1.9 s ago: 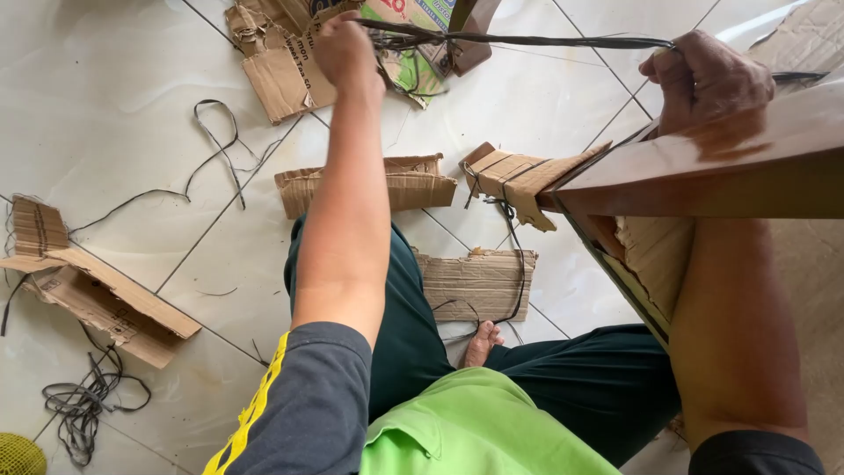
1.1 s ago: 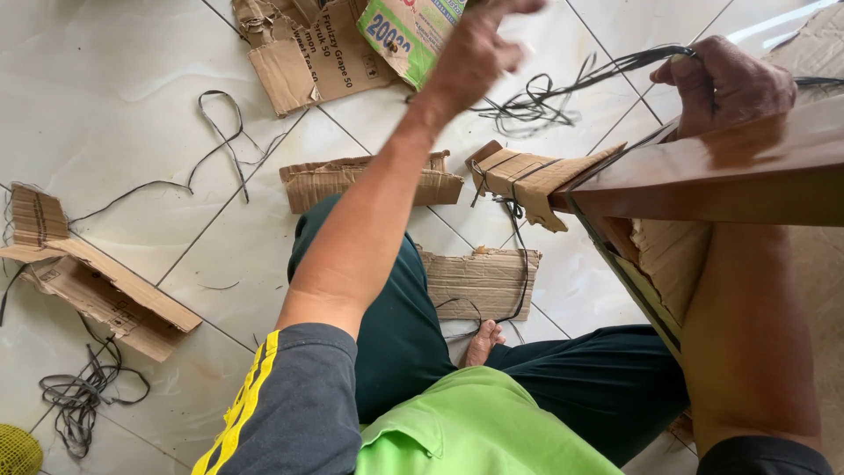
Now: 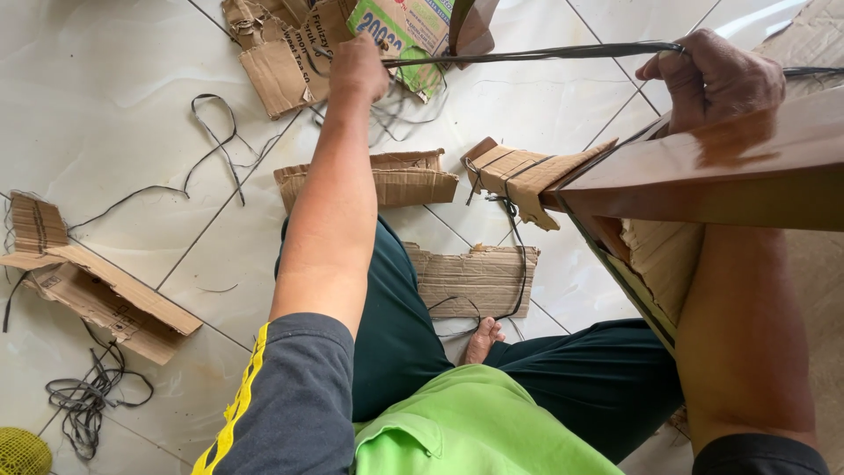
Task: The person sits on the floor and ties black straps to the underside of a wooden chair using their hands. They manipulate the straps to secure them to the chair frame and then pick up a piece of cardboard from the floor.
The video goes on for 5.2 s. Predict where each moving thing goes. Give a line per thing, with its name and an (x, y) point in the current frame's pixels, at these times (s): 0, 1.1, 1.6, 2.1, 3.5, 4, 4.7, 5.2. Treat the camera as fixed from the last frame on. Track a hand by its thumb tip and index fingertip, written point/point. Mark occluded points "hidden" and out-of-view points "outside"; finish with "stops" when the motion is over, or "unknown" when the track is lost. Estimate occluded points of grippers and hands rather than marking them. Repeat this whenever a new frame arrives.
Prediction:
black plastic strap: (501, 57) (637, 60) (609, 82) (604, 113) (552, 232) (578, 266) (662, 343) (697, 364)
left hand: (373, 79)/(378, 60) (637, 66)/(608, 92) (602, 86)/(589, 110) (594, 119)/(589, 134) (556, 254)/(564, 281) (604, 272)/(619, 316) (647, 233)/(658, 258) (673, 152)/(637, 50)
right hand: (670, 46)/(653, 74) (663, 48)/(648, 68) (627, 83)/(634, 75) outside unknown

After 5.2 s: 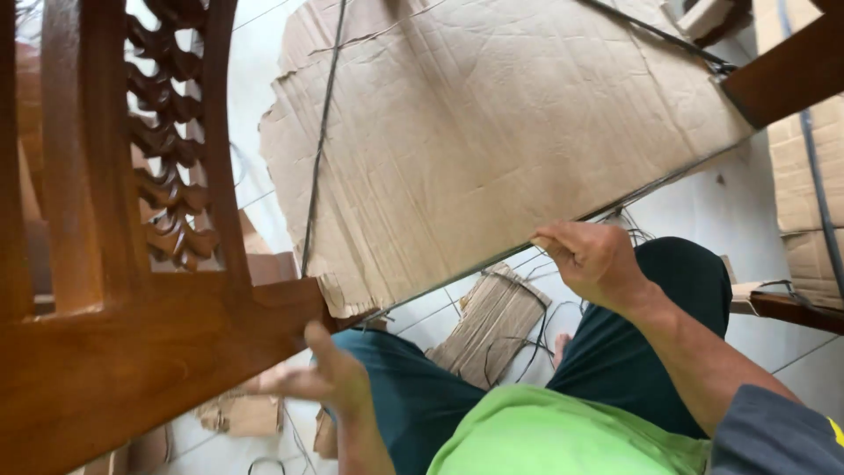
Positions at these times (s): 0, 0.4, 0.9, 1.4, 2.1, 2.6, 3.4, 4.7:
black plastic strap: (521, 247) (517, 241) (528, 192) (534, 182) (540, 181) (543, 178) (538, 175) (636, 167)
left hand: (308, 319)/(243, 343) (275, 303)/(216, 347) (286, 310)/(241, 341) (403, 44)/(381, 13) outside outside (550, 179)/(545, 174) (567, 165)/(565, 171)
right hand: (539, 237)/(536, 233) (537, 236)/(523, 233) (556, 179)/(549, 179) (551, 168)/(545, 168) (558, 173)/(554, 169) (558, 169)/(554, 168) (560, 162)/(546, 154) (746, 217)/(755, 208)

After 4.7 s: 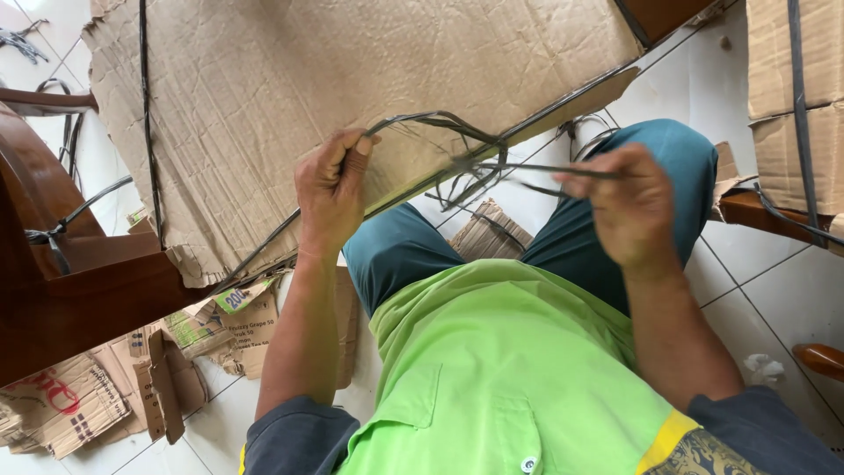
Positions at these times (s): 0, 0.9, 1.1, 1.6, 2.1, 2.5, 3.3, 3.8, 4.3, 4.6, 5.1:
black plastic strap: (455, 132) (443, 120) (445, 125) (429, 145) (434, 146) (436, 148) (424, 163) (427, 170) (433, 162) (447, 163) (497, 129)
left hand: (365, 138)/(374, 142) (336, 125)/(350, 129) (341, 120)/(356, 123) (344, 124)/(359, 126) (343, 122)/(356, 124) (345, 126)/(357, 128) (346, 124)/(358, 128) (341, 124)/(352, 130) (347, 121)/(357, 126) (385, 115)/(391, 128) (489, 66)/(472, 99)
right hand: (593, 183)/(601, 173) (644, 175)/(664, 147) (503, 201)/(540, 144) (446, 236)/(445, 216) (514, 205)/(514, 205) (455, 224)/(459, 180) (483, 204)/(472, 173) (502, 213)/(478, 195) (498, 229)/(517, 243) (563, 180)/(550, 156) (518, 200)/(514, 181)

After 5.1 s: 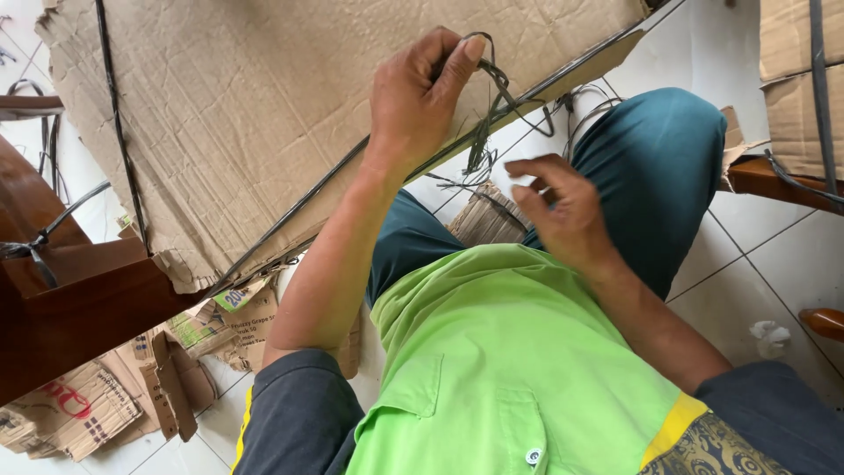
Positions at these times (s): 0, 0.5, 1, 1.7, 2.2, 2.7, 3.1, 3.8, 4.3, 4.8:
black plastic strap: (491, 112) (480, 122) (506, 119) (514, 100) (510, 107) (525, 116) (556, 96) (543, 111) stops
left hand: (478, 43)/(461, 81) (475, 44)/(452, 83) (471, 44)/(451, 83) (485, 78)/(471, 94) (488, 83)/(470, 100) (503, 104)/(482, 108) (489, 99)/(477, 107) (488, 93)/(477, 106) stops
right hand: (516, 185)/(511, 166) (491, 176)/(495, 180) (556, 148)/(554, 127) (638, 87)/(622, 119) (495, 160)/(488, 150) (574, 119)/(564, 144) (641, 77)/(626, 106) (608, 95)/(602, 96) (662, 96)/(645, 114) (663, 107)/(638, 63)

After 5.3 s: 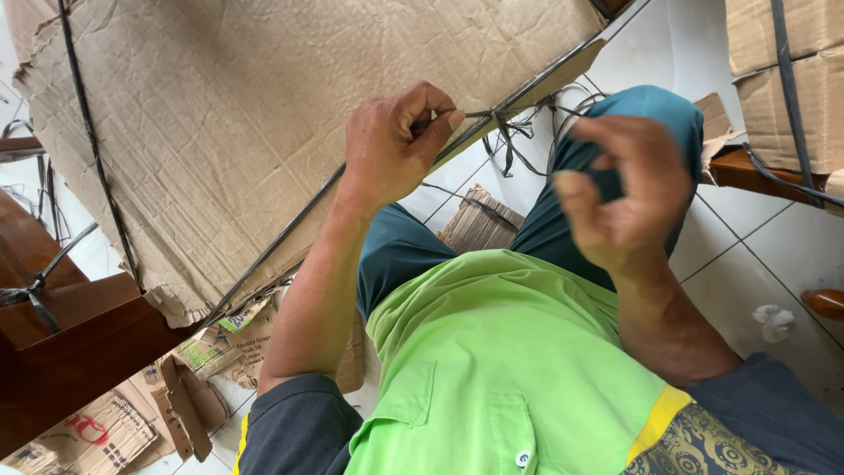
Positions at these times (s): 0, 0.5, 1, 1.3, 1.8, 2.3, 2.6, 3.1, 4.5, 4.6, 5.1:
black plastic strap: (505, 128) (498, 131) (489, 135) (486, 143) (481, 141) (479, 146) (482, 146) (469, 135) (457, 85) (458, 83) (456, 109)
left hand: (456, 111)/(444, 125) (456, 123)/(455, 128) (456, 127)/(455, 131) (458, 127)/(456, 130) (456, 129)/(455, 131) (462, 134)/(460, 139) (460, 134)/(458, 139) (436, 106)/(432, 109) (362, 77)/(368, 81) (363, 77)/(369, 80) (383, 87)/(384, 87)
right hand: (560, 173)/(572, 121) (518, 134)/(507, 86) (515, 120)/(498, 103) (502, 124)/(496, 116) (488, 141)/(491, 126) (496, 127)/(491, 132) (521, 125)/(519, 130) (530, 156)/(518, 125) (645, 40)/(644, 34) (644, 44)/(647, 44) (568, 125)/(577, 107)

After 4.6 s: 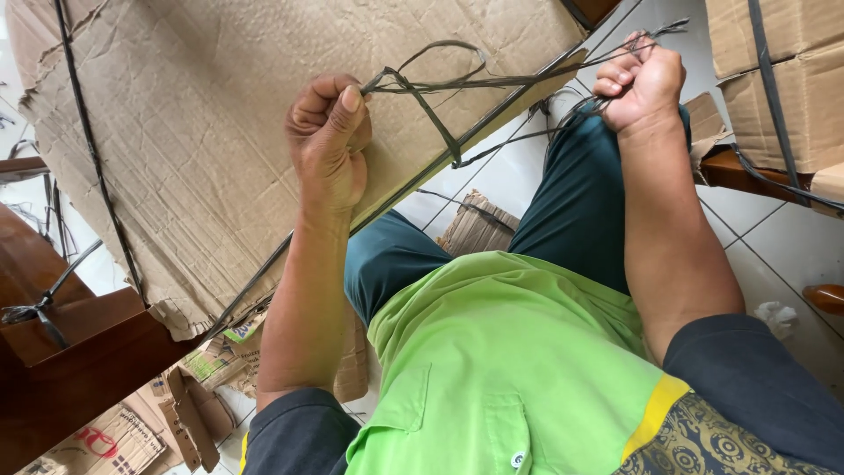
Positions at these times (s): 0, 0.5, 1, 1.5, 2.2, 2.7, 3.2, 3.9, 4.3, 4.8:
black plastic strap: (448, 92) (445, 119) (438, 116) (433, 107) (441, 111) (442, 123) (457, 141) (456, 136) (446, 142) (456, 137)
left hand: (354, 92)/(359, 94) (373, 100)/(374, 101) (390, 106)/(391, 101) (396, 104)/(406, 108) (407, 106)/(417, 114) (402, 91)/(409, 98) (423, 97)/(426, 111) (421, 99)/(423, 109) (420, 103)/(422, 116) (422, 103)/(425, 117)
right hand: (632, 47)/(635, 47) (556, 131)/(564, 113) (464, 111)/(470, 110) (447, 115)/(450, 82) (472, 75)/(477, 90) (454, 149)/(454, 133) (511, 163)/(507, 172) (469, 200)/(472, 171) (457, 203)/(468, 206) (524, 169)/(528, 144)

